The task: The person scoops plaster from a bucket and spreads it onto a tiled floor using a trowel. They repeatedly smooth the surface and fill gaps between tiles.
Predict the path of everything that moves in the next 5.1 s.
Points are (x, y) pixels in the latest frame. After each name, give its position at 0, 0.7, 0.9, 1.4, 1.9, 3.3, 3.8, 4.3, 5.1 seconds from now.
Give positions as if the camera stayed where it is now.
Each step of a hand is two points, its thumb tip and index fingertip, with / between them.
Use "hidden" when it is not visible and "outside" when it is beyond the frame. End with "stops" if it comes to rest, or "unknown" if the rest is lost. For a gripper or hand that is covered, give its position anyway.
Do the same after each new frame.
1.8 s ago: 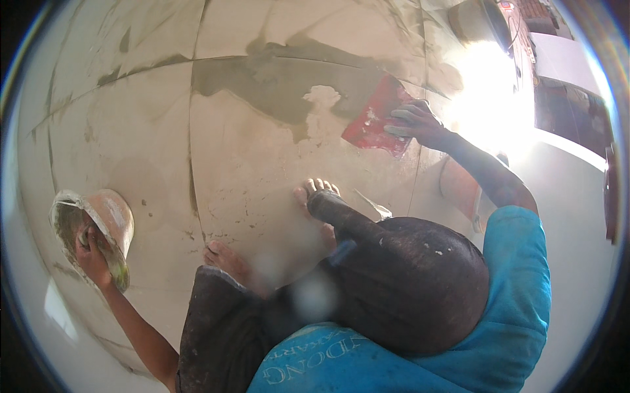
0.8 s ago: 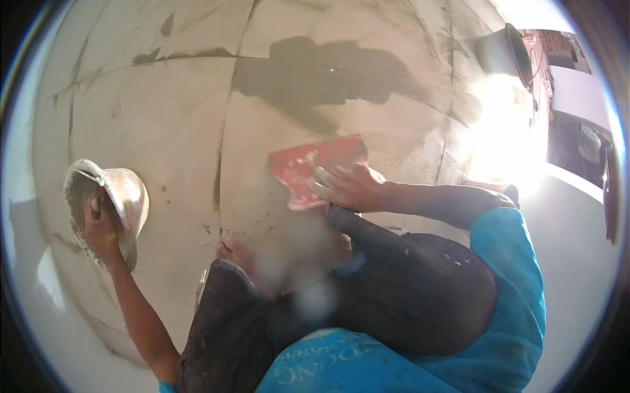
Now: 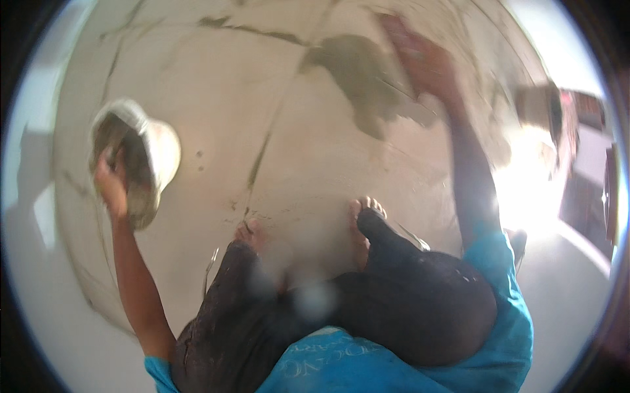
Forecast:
red plastic grout spreader: (402, 47) (442, 83) (434, 83) (428, 121) (459, 209) (331, 252) (352, 237) (338, 248) (339, 259)
plaster-coated bucket: (133, 159) (133, 159) (133, 159) (133, 159) (136, 141) (126, 122) (111, 95) (107, 106) (112, 124)
small metal trowel: (118, 155) (131, 165) (134, 141) (130, 137) (126, 133) (120, 122) (116, 105) (108, 107) (99, 115)
left hand: (119, 151)/(111, 148) (126, 154)/(119, 150) (140, 139)/(133, 134) (107, 160)/(96, 163) (98, 146)/(87, 134) (98, 119)/(98, 109) (90, 108)/(89, 100) (87, 114)/(85, 107) (92, 125)/(84, 117)
right hand: (393, 58)/(390, 48) (457, 98)/(461, 84) (454, 102)/(450, 72) (435, 136)/(440, 112) (470, 216)/(470, 212) (339, 271)/(353, 272) (363, 259)/(380, 260) (349, 270)/(365, 271) (352, 280)/(369, 281)

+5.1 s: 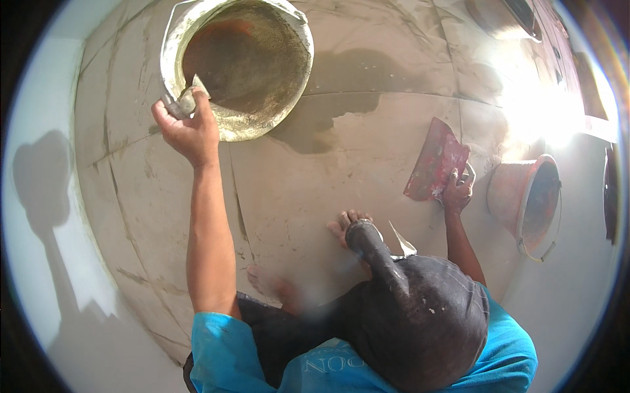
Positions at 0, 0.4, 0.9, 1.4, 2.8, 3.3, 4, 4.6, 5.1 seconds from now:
red plastic grout spreader: (436, 162) (426, 168) (426, 172) (424, 169) (427, 103) (345, 83) (237, 77) (255, 85) (273, 64)
plaster-coated bucket: (239, 65) (237, 65) (236, 67) (236, 65) (178, 91) (143, 184) (149, 203) stops
small metal trowel: (189, 98) (191, 99) (190, 102) (192, 101) (155, 125) (139, 212) (150, 224) (150, 217) (152, 217)
left hand: (200, 86)/(179, 93) (200, 87)/(175, 98) (198, 89)/(171, 98) (199, 87)/(174, 98) (141, 120)/(125, 126) (117, 212)/(112, 215) (126, 229)/(130, 228) (129, 222)/(133, 220) (131, 222)/(133, 219)
right hand: (455, 170)/(467, 164) (448, 177)/(461, 170) (446, 182)/(460, 175) (445, 180)/(459, 173) (458, 129)/(453, 117) (280, 21)/(278, 19) (247, 63)/(247, 63) (271, 76)/(274, 75) (303, 19)/(306, 18)

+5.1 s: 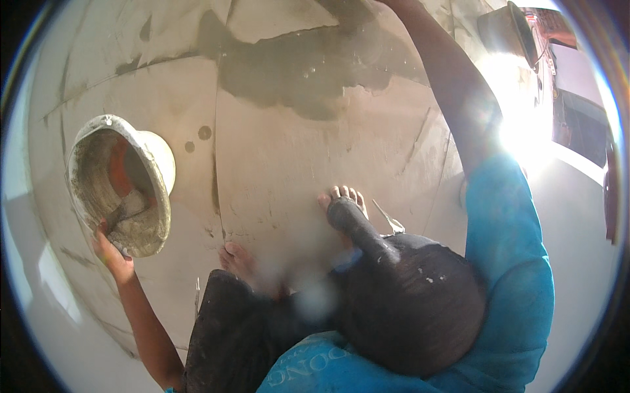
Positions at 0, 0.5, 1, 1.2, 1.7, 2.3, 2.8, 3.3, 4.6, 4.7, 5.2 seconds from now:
red plastic grout spreader: (310, 10) outside (326, 25) (328, 28) (325, 40) hidden hidden (210, 50) (185, 69) (206, 80) (285, 74)
right hand: outside outside (355, 35)/(345, 24) (358, 37)/(348, 26) (359, 48)/(345, 38) outside outside (247, 42)/(239, 36) (212, 43)/(206, 47) (232, 43)/(229, 46) (329, 56)/(316, 53)

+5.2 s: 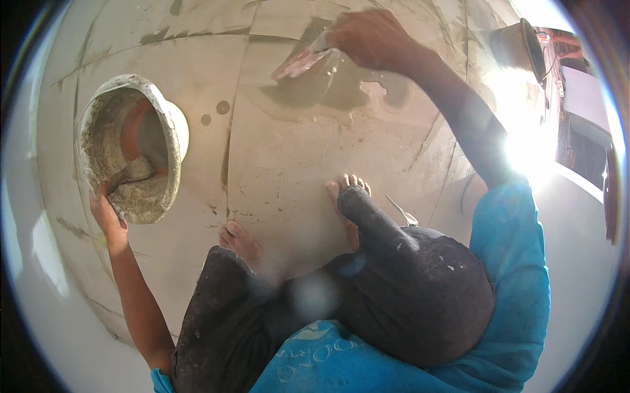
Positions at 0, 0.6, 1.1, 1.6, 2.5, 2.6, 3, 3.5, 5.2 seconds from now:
red plastic grout spreader: (303, 61) (241, 100) (345, 64) (306, 149) (379, 96) (395, 119) (431, 167) (422, 137) outside
plaster-coated bucket: (133, 147) (129, 152) (130, 152) (125, 152) (123, 155) (120, 159) (122, 157) (122, 157) (127, 172)
small metal trowel: (131, 172) (128, 174) (129, 172) (127, 172) (127, 173) (124, 177) (125, 176) (125, 176) (126, 187)
left hand: (104, 181)/(101, 179) (103, 179)/(101, 170) (104, 178)/(102, 172) (100, 177)/(103, 172) (101, 179)/(102, 170) (99, 184)/(100, 174) (99, 179)/(104, 173) (99, 185)/(102, 172) (99, 193)/(101, 186)
right hand: (345, 49)/(333, 46) (252, 103)/(258, 96) (352, 65)/(349, 51) (291, 181)/(281, 151) (389, 126)/(374, 96) (419, 151)/(399, 130) (446, 195)/(433, 184) (440, 162)/(425, 151) outside

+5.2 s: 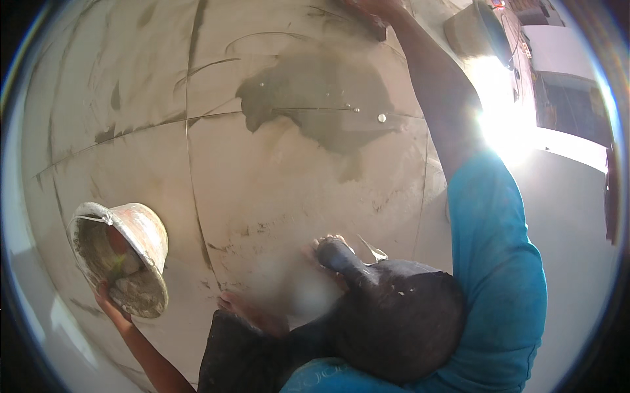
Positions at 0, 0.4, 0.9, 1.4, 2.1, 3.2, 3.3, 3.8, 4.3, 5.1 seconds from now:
red plastic grout spreader: (362, 14) (277, 26) (223, 66) (282, 95) hidden (315, 84) (326, 78) (374, 56) (355, 97) (411, 91)
plaster-coated bucket: (120, 255) (119, 253) (120, 248) (116, 247) (116, 248) (111, 247) (114, 244) stops
small metal trowel: (123, 269) (123, 265) (122, 260) stops
left hand: (102, 281)/(102, 271) (100, 278)/(97, 270) (101, 275)/(96, 267) (99, 272)/(99, 264) stops
right hand: (360, 1)/outside (291, 22)/(285, 9) (244, 49)/(244, 49) (307, 67)/(308, 67) (324, 21)/(323, 17) (339, 87)/(325, 72) (365, 57)/(352, 35) (383, 63)/(373, 47) (377, 103)/(368, 92) (414, 96)/(419, 90)

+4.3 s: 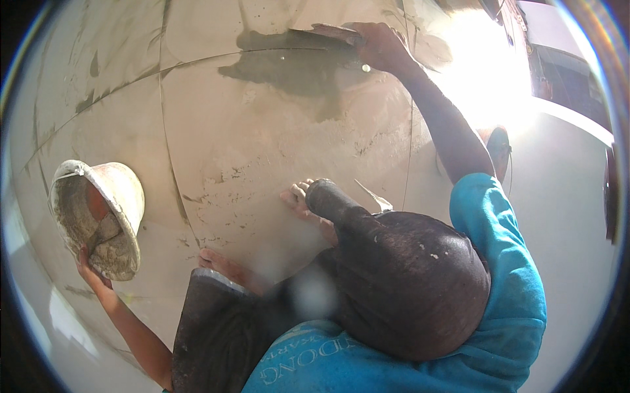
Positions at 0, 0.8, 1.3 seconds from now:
red plastic grout spreader: (330, 35) (393, 34) (387, 72)
right hand: (353, 39)/(343, 30) (396, 39)/(401, 34) (383, 80)/(364, 67)

